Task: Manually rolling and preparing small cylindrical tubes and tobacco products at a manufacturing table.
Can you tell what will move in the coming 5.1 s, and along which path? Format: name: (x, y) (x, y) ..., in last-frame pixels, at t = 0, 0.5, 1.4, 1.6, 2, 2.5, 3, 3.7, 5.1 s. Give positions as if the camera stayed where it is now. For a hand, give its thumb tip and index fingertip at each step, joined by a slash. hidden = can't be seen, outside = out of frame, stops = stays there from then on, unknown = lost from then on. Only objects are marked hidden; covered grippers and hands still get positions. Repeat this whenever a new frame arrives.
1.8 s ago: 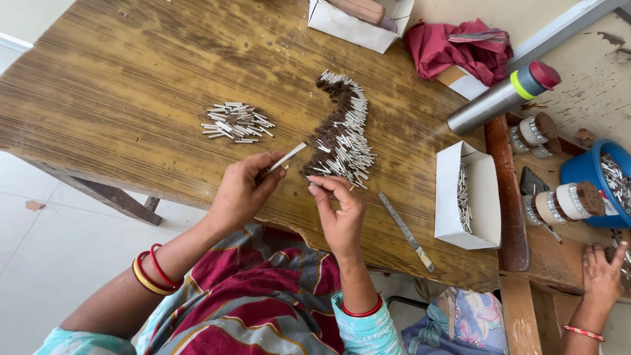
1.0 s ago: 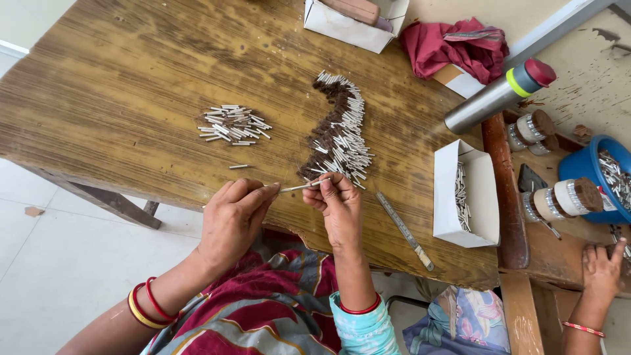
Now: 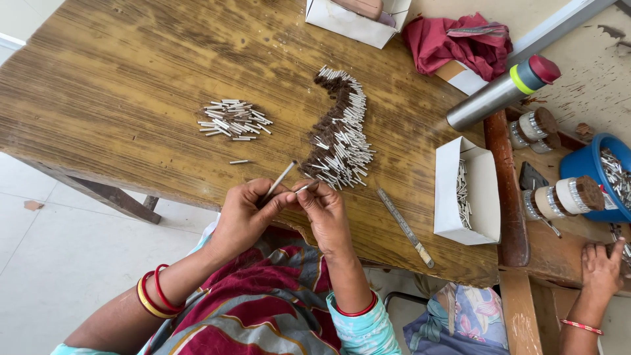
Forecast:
thin pale stick tool: (273, 187) (274, 190) (281, 186) (284, 187) (269, 186) (270, 185) (271, 210) (259, 182) (270, 190)
small white tube: (303, 188) (342, 152) hidden hidden hidden hidden hidden hidden hidden
small white tube: hidden hidden (318, 176) (318, 177) (297, 188) (300, 187) (326, 162) hidden hidden
small white tube: hidden hidden hidden hidden hidden hidden hidden (282, 195) (299, 191)
left hand: (290, 200)/(289, 199) (266, 189)/(271, 178) (268, 198)/(272, 184) (270, 198)/(276, 184) (282, 196)/(287, 193) (286, 196)/(288, 200) (266, 215)/(270, 204) (275, 186)/(281, 183) (289, 201)/(293, 203)
right hand: (307, 190)/(301, 185) (341, 160)/(342, 146) (323, 177)/(318, 174) (318, 181)/(315, 177) (301, 189)/(299, 185) (312, 181)/(307, 180) (324, 172)/(324, 164) (284, 199)/(285, 190) (312, 187)/(307, 186)

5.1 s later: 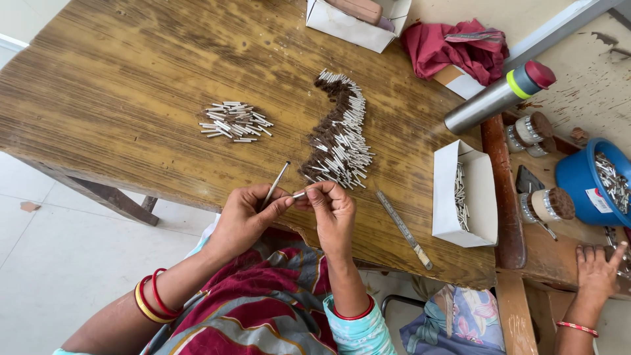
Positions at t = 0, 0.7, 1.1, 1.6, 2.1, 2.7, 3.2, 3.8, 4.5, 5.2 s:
thin pale stick tool: (270, 192) (182, 143) (265, 167) (259, 156) (286, 181) (271, 182) (274, 185) (288, 162) (277, 158) (289, 186)
small white tube: (299, 194) (327, 151) hidden hidden hidden hidden hidden hidden hidden hidden
small white tube: hidden hidden hidden (282, 186) (315, 172) (300, 184) (305, 185) (346, 158) hidden hidden
small white tube: hidden hidden hidden hidden hidden hidden hidden hidden (297, 185) (323, 179)
bunch of small white tubes: (236, 129) (234, 129) (244, 152) (257, 168) (257, 162) stops
left hand: (289, 204)/(292, 206) (232, 136)/(241, 126) (257, 173)/(263, 162) (259, 170)/(258, 147) (274, 194)/(280, 179) (288, 191)/(288, 196) (293, 196)/(292, 198) (272, 170)/(273, 163) (268, 169)/(272, 152) (284, 191)/(283, 183)
right hand: (311, 190)/(306, 189) (339, 162)/(334, 152) (302, 175)/(302, 161) (285, 186)/(286, 180) (326, 175)/(319, 172) (302, 188)/(301, 181) (311, 186)/(305, 181) (345, 165)/(347, 153) (303, 183)/(303, 179) (327, 181)/(324, 176)

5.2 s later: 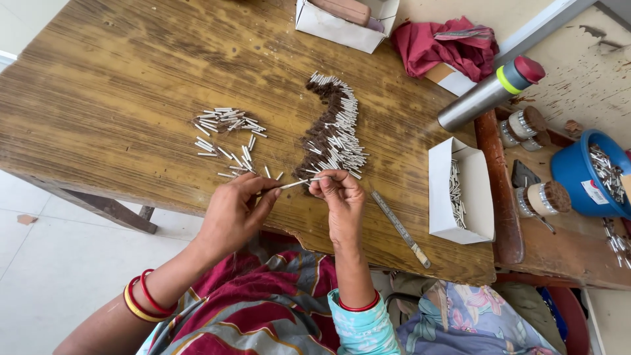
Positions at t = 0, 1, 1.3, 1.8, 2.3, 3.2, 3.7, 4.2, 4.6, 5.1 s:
thin pale stick tool: (284, 186) (285, 177) (281, 180) (269, 178) (283, 187) (272, 190) (272, 152) (282, 159) (276, 170) (283, 187)
small white tube: (317, 178) (338, 150) hidden hidden hidden hidden hidden hidden hidden hidden
small white tube: hidden hidden (301, 183) (287, 198) (314, 181) (299, 192) (335, 153) hidden hidden hidden
small white tube: hidden hidden hidden hidden hidden hidden hidden (301, 172) (291, 190) (315, 179)
left hand: (279, 192)/(278, 184) (280, 180)/(279, 174) (286, 185)/(284, 179) (257, 181)/(260, 171) (271, 199)/(275, 184) (289, 201)/(287, 202) (264, 154)/(267, 149) (289, 171)/(293, 152) (265, 179)/(271, 167) (269, 201)/(274, 185)
right hand: (322, 180)/(319, 176) (343, 155)/(344, 144) (306, 189)/(308, 174) (287, 197)/(286, 193) (324, 179)/(318, 178) (314, 185)/(308, 184) (339, 158)/(340, 150) (307, 179)/(309, 162) (295, 191)/(294, 186) (321, 181)/(316, 177)

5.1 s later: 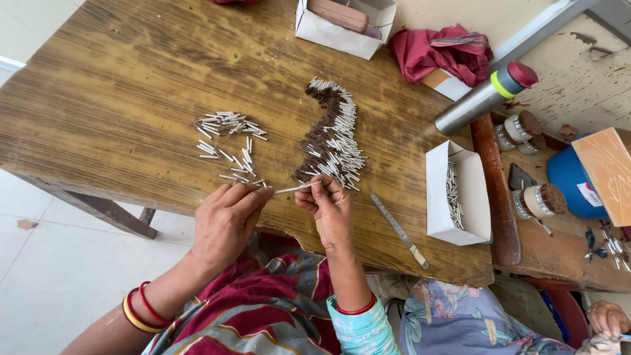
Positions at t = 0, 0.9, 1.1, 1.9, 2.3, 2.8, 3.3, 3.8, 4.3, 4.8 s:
thin pale stick tool: (279, 191) (267, 194) (272, 198) (263, 176) (276, 184) (285, 184) (268, 185) (271, 192) (273, 157) (257, 131)
small white tube: (311, 183) (293, 194) (296, 192) hidden hidden hidden hidden hidden hidden hidden
small white tube: hidden hidden hidden (286, 189) (311, 173) (312, 176) (293, 190) (294, 190) (317, 172) hidden
left hand: (266, 205)/(271, 189) (283, 203)/(280, 210) (278, 209)/(276, 204) (260, 183)/(259, 173) (262, 196)/(268, 181) (267, 198)/(275, 183) (284, 200)/(285, 205) (285, 205)/(287, 205) (244, 150)/(248, 151) (238, 135)/(249, 130)
right hand: (316, 185)/(312, 182) (305, 188)/(299, 187) (299, 191)/(293, 190) (288, 189)/(286, 183) (318, 176)/(314, 174) (315, 179)/(312, 175) (304, 188)/(300, 184) (297, 193)/(292, 191) (323, 177)/(321, 167) (288, 205)/(286, 196)

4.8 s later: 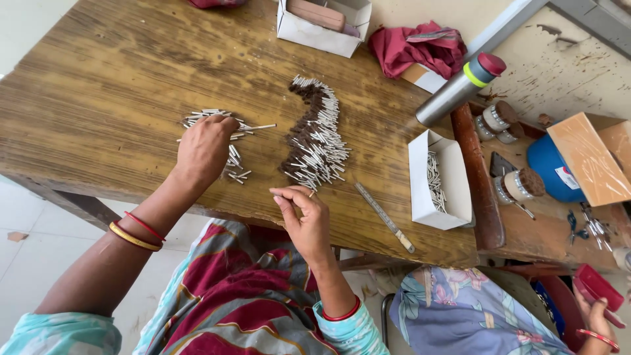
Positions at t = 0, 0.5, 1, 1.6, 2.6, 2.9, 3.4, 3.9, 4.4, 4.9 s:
thin pale stick tool: (246, 129) (256, 148) (258, 185) (275, 188) (267, 192) (251, 155) (254, 181) (271, 185) (274, 188) (260, 190)
small white tube: hidden hidden (287, 199) (308, 185) (290, 191) (304, 160) hidden hidden hidden hidden
small white tube: hidden hidden hidden hidden hidden hidden (280, 190) (307, 180) (306, 184) (282, 194)
left hand: (227, 133)/(238, 128) (241, 146)/(247, 142) (279, 191)/(283, 196) (262, 199)/(268, 186) (278, 201)/(276, 204) (235, 159)/(235, 157) (274, 188)/(279, 191) (259, 197)/(263, 182) (261, 198)/(266, 186) (274, 200)/(280, 207)
right hand: (278, 197)/(275, 189) (280, 209)/(278, 201) (287, 203)/(289, 195) (317, 183)/(312, 182) (292, 195)/(287, 191) (309, 171)/(309, 157) (279, 193)/(283, 185) (318, 179)/(314, 177) (309, 181)/(305, 180) (289, 191)/(288, 189)

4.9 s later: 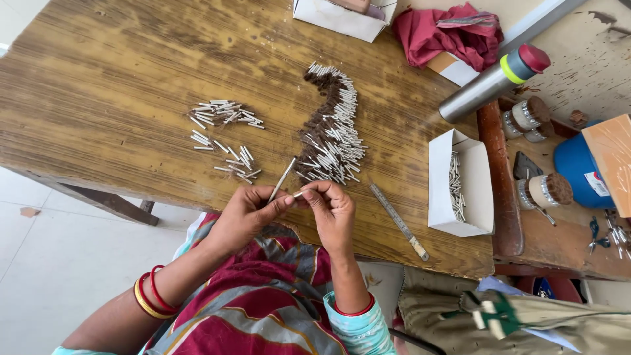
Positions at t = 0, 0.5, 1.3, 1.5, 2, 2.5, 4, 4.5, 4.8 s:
thin pale stick tool: (275, 190) (268, 178) (279, 172) (284, 189) (267, 183) (271, 193) (259, 154) (267, 153) (274, 178)
small white tube: (298, 194) (332, 170) hidden hidden hidden hidden hidden hidden hidden
small white tube: hidden hidden (294, 192) (316, 181) (299, 188) (296, 196) hidden hidden hidden
small white tube: hidden hidden hidden hidden hidden hidden hidden (280, 160) (306, 174)
left hand: (289, 201)/(295, 208) (265, 184)/(266, 176) (268, 180)/(274, 168) (268, 202)/(275, 186) (278, 199)/(280, 190) (286, 204)/(292, 208) (242, 153)/(247, 154) (280, 169)/(284, 156) (295, 183)/(297, 187)
right hand: (305, 191)/(304, 189) (329, 175)/(329, 167) (298, 194)/(297, 189) (329, 179)/(325, 176) (309, 186)/(310, 181) (307, 194)/(302, 193) (280, 190)/(275, 182) (291, 185)/(296, 169) (304, 187)/(308, 183)

